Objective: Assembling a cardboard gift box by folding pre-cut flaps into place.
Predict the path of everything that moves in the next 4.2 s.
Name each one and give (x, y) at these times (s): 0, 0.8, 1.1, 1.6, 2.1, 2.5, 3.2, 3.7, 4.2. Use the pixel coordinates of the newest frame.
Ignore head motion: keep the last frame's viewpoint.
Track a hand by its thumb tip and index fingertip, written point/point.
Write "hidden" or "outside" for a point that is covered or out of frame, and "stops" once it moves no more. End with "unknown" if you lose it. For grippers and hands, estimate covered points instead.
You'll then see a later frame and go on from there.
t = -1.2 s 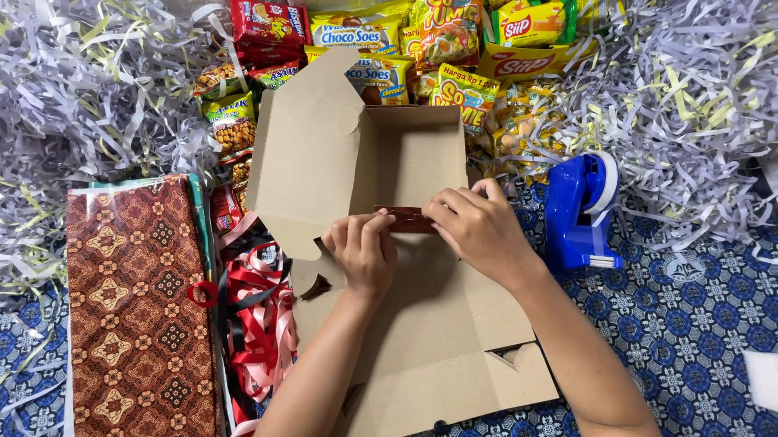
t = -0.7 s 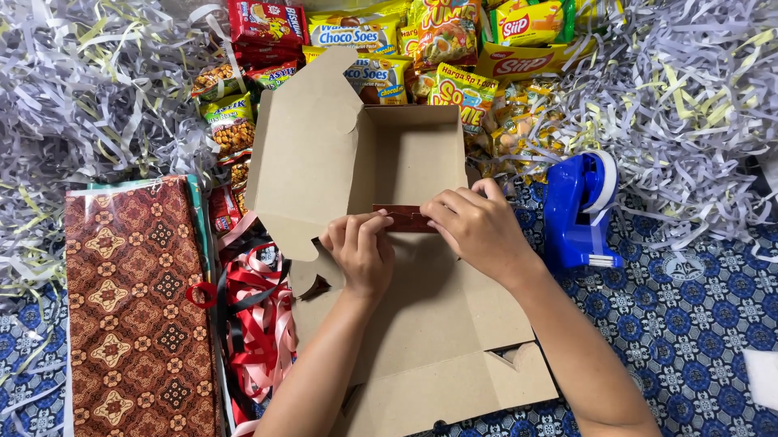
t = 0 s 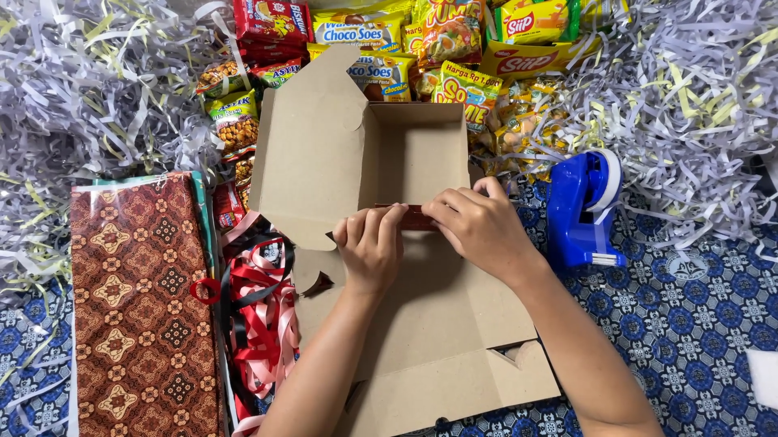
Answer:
left hand: (397, 210)/(405, 204) (417, 210)/(402, 196) (396, 212)/(404, 195) (392, 213)/(404, 198) (396, 215)/(408, 203) (396, 215)/(415, 208) (406, 211)/(425, 206) (418, 219)/(430, 212) (399, 213)/(423, 208)
right hand: (433, 213)/(436, 215) (433, 206)/(442, 209) (440, 200)/(434, 217) (440, 204)/(432, 218) (441, 211)/(429, 223) (443, 213)/(433, 224) (432, 214)/(450, 218) (431, 216)/(450, 221) (438, 214)/(449, 226)

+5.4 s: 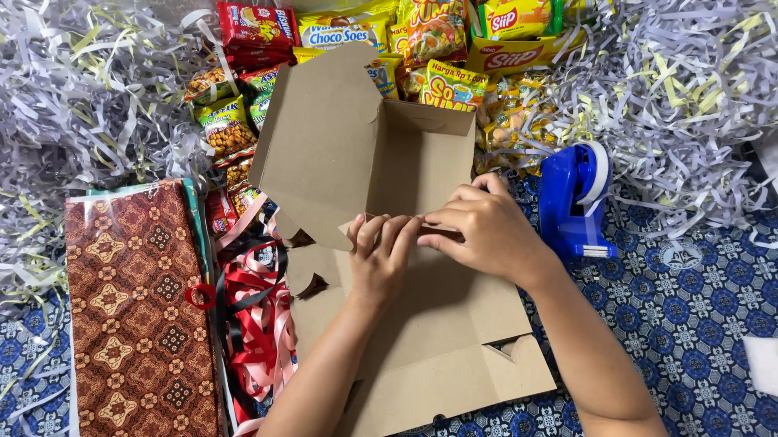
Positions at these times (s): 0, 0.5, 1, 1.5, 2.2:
brown cardboard gift box with open lid: (378, 158) (382, 141) (399, 142) (396, 146) (408, 157)
left hand: (415, 222)/(419, 217) (373, 213)/(378, 198) (357, 206)/(342, 170) (367, 202)/(340, 167) (379, 214)/(344, 168)
right hand: (425, 235)/(427, 223) (452, 209)/(451, 220) (437, 218)/(432, 213) (468, 188)/(461, 142) (467, 187)/(474, 147)

